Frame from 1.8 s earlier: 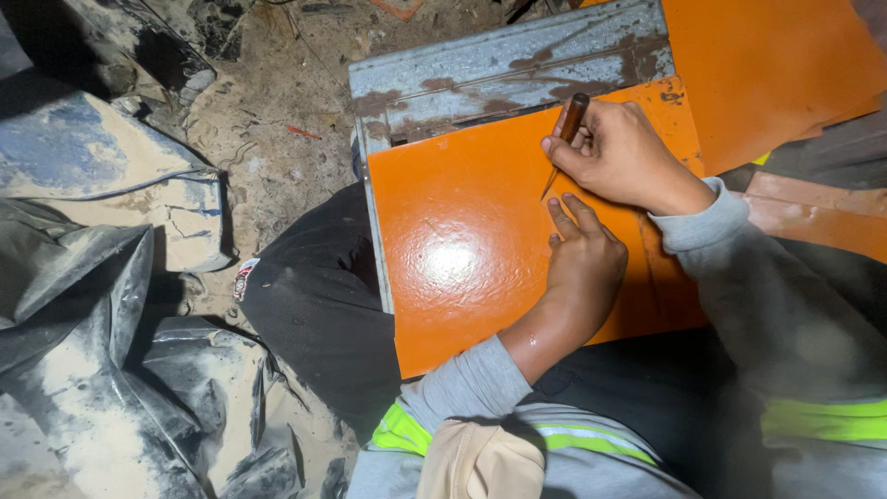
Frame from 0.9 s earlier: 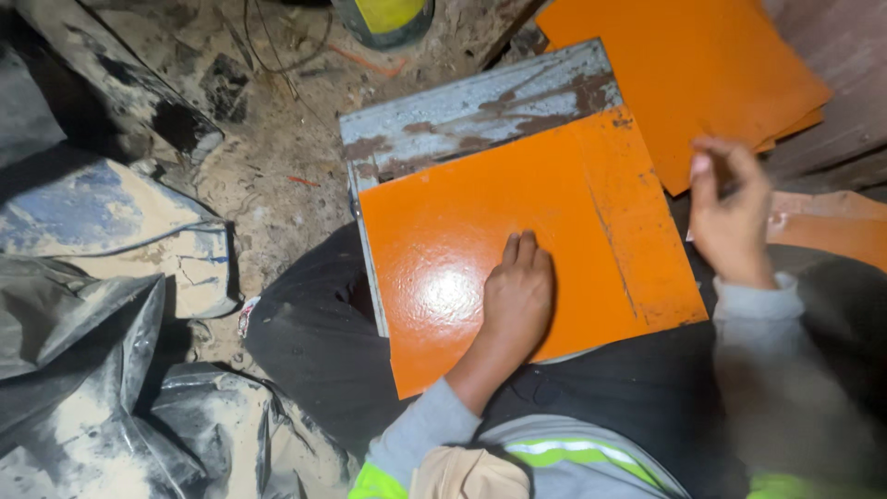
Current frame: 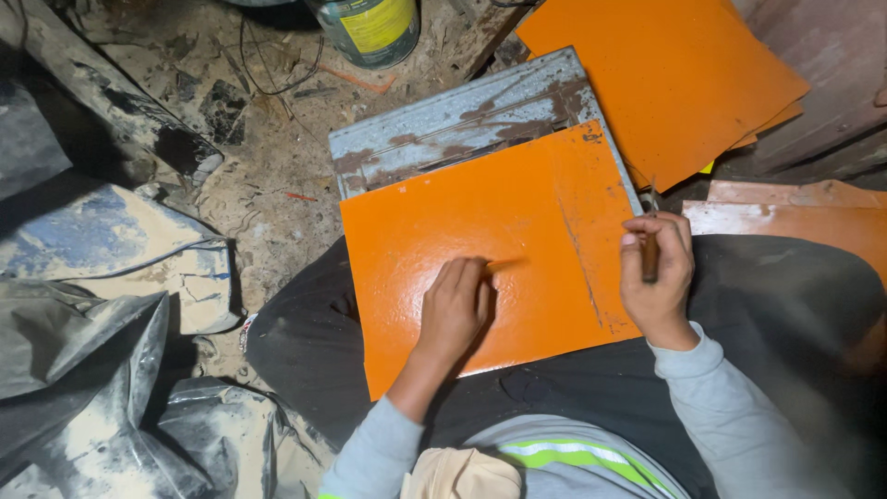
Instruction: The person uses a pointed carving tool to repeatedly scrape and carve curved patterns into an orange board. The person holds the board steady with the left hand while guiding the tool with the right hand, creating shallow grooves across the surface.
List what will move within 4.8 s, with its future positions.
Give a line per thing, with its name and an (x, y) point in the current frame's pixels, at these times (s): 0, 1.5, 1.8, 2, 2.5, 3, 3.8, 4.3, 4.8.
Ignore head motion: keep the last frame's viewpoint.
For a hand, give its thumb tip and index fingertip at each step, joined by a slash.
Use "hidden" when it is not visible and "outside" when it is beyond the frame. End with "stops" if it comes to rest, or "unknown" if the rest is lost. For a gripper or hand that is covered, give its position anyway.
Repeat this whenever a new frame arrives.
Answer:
pointed awl with wooden handle: (650, 247) (578, 247) (577, 246) (577, 246) (578, 246) (578, 245) (579, 246) (580, 246) (609, 236)
small curved orange template: (502, 266) (535, 248) stops
left hand: (485, 278)/(485, 265) (489, 250)/(505, 232) (488, 250)/(505, 234) (486, 251)/(504, 231) (487, 250)/(506, 235) (488, 249)/(506, 234) (523, 268)/(531, 246) (519, 268)/(532, 246) (540, 272)/(538, 249)
right hand: (631, 237)/(631, 228) (544, 288)/(550, 260) (544, 288)/(548, 259) (545, 287)/(549, 258) (544, 288)/(548, 259) (545, 287)/(549, 259) (546, 288)/(551, 259) (547, 287)/(552, 259) (584, 244)/(580, 216)

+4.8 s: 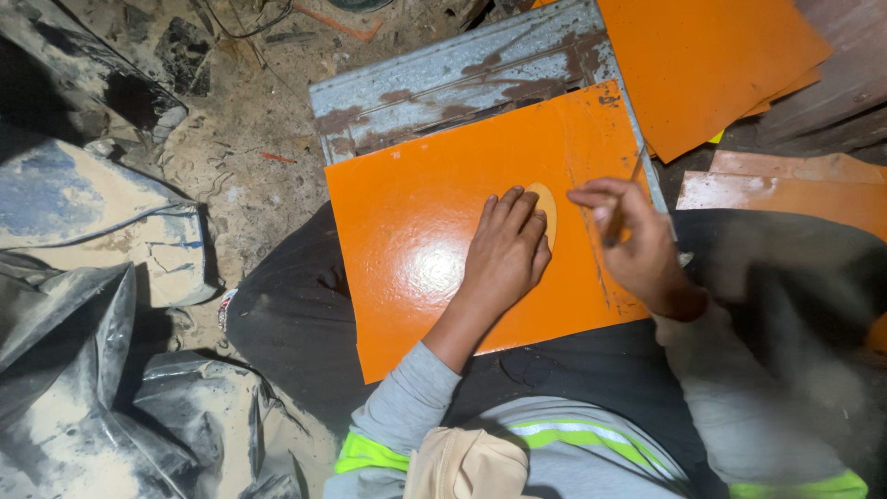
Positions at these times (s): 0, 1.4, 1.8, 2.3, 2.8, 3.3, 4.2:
pointed awl with wooden handle: (621, 205) (600, 167) (599, 238) (593, 305) (583, 313) (642, 161) (554, 145)
left hand: (542, 242)/(540, 217) (540, 242)/(546, 220) (540, 243)/(543, 219) (520, 237)/(544, 218) (545, 240)/(547, 225) (566, 248)/(553, 224) (568, 247)/(555, 220)
right hand: (593, 214)/(590, 182) (579, 164)/(583, 171) (580, 223)/(589, 234) (583, 297)/(579, 289) (573, 303)/(573, 295) (612, 159)/(619, 156) (532, 145)/(546, 155)

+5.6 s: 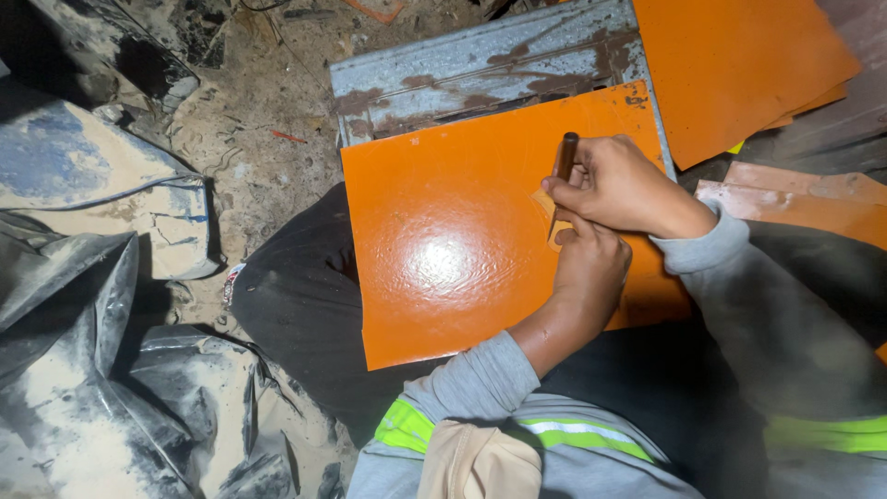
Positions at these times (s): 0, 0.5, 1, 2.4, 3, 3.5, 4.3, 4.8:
pointed awl with wooden handle: (561, 182) (612, 156) (686, 186) (660, 220) (661, 226) (614, 225) (604, 231) (604, 232)
small curved orange template: (553, 215) (555, 204) (518, 250) (498, 256) (569, 240) (580, 214) stops
left hand: (609, 263)/(591, 244) (596, 239)/(580, 216) (521, 293)/(522, 264) (480, 267)/(482, 250) (540, 242)/(547, 221) (535, 211)/(550, 198) (525, 220)/(550, 195) (524, 222)/(558, 198)
right hand: (551, 188)/(564, 182) (595, 164)/(600, 150) (669, 185)/(668, 167) (651, 207)/(649, 198) (646, 215)/(644, 202) (598, 257)/(595, 231) (579, 261)/(585, 238) (578, 262)/(583, 238)

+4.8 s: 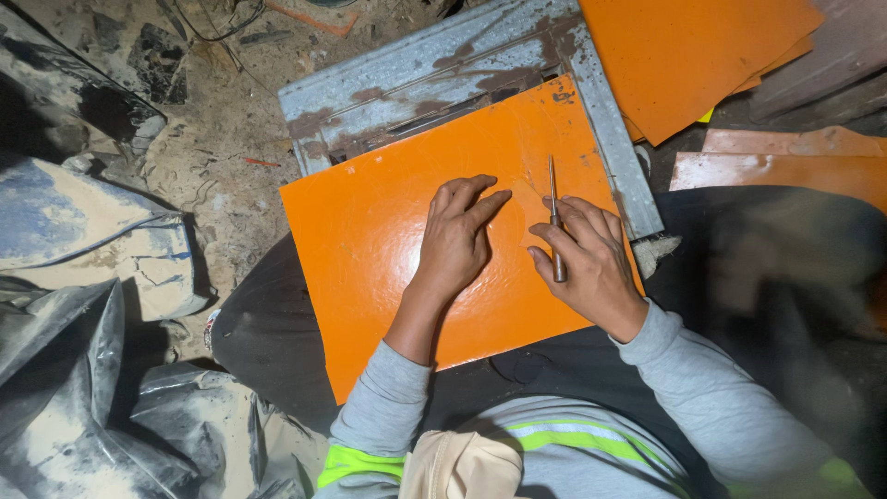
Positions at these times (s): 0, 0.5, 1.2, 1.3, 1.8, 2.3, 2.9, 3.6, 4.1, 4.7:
pointed awl with wooden handle: (556, 220) (556, 220) (554, 221) (556, 220) (557, 220) (558, 221) (582, 206) (595, 176) (607, 253) (593, 288)
small curved orange template: (531, 208) (531, 208) (529, 210) (531, 209) (532, 209) (535, 210) (542, 217) stops
left hand: (479, 221)/(507, 193) (477, 223)/(507, 194) (475, 219)/(500, 191) (478, 223)/(506, 194) (477, 226)/(509, 193) (456, 213)/(476, 176) (537, 239)/(534, 213) (543, 242)/(538, 223) (543, 241)/(536, 222) (514, 233)/(534, 218)
right hand: (536, 253)/(536, 230) (536, 253)/(536, 230) (535, 255)/(535, 232) (534, 255)/(536, 232) (536, 253)/(536, 230) (537, 253)/(540, 232) (563, 219)/(560, 200) (581, 172)/(577, 172) (592, 247)/(595, 247) (582, 286)/(579, 280)

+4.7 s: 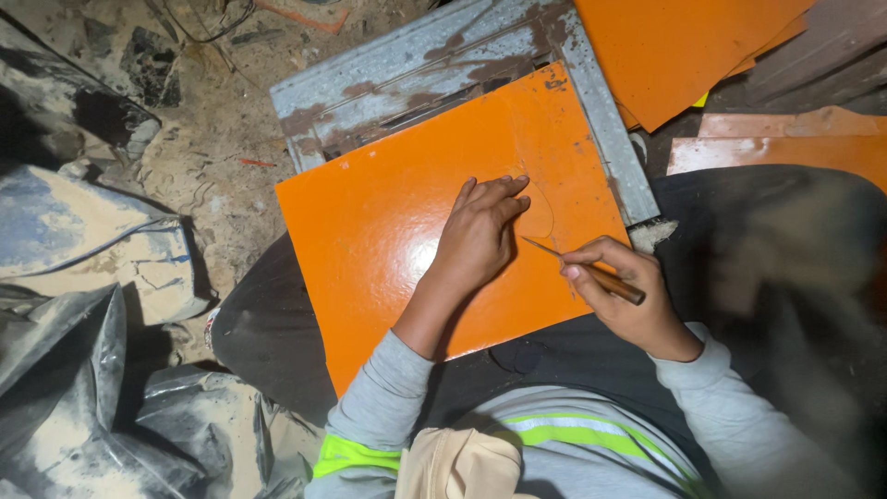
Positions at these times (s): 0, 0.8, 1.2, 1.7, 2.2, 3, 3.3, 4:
pointed awl with wooden handle: (585, 270) (642, 175) (530, 154) (513, 165) (507, 120) (501, 119) (561, 80) (612, 222)
small curved orange template: (536, 207) (529, 193) (520, 196) (522, 198) (521, 191) (521, 196) (525, 194) (444, 249)
left hand: (505, 219)/(524, 204) (545, 229)/(539, 216) (571, 229)/(546, 207) (571, 231)/(553, 218) (568, 227)/(549, 209) (569, 227)/(552, 214) (556, 222)/(541, 206) (449, 284)/(439, 269)
right hand: (573, 269)/(571, 263) (626, 185)/(635, 180) (522, 151)/(542, 153) (502, 163)/(514, 157) (494, 119)/(505, 115) (491, 117)/(499, 109) (553, 71)/(560, 70) (597, 248)/(584, 238)

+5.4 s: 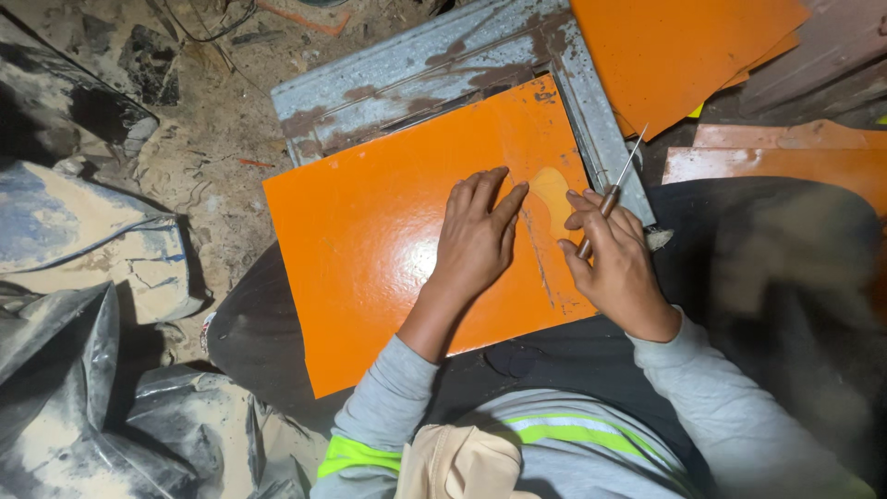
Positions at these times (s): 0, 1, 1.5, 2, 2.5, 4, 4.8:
pointed awl with wooden handle: (610, 198) (610, 192) (607, 193) (609, 195) (608, 195) (614, 132) (613, 151)
left hand: (510, 222)/(522, 185) (486, 212)/(509, 177) (488, 213)/(514, 181) (488, 213)/(514, 180) (485, 214)/(510, 181) (544, 225)/(549, 187) (546, 226)/(552, 190)
right hand: (565, 245)/(571, 211) (556, 239)/(568, 221) (556, 239)/(568, 223) (555, 239)/(568, 223) (557, 240)/(568, 224) (608, 126)/(612, 126) (603, 144)/(608, 150)

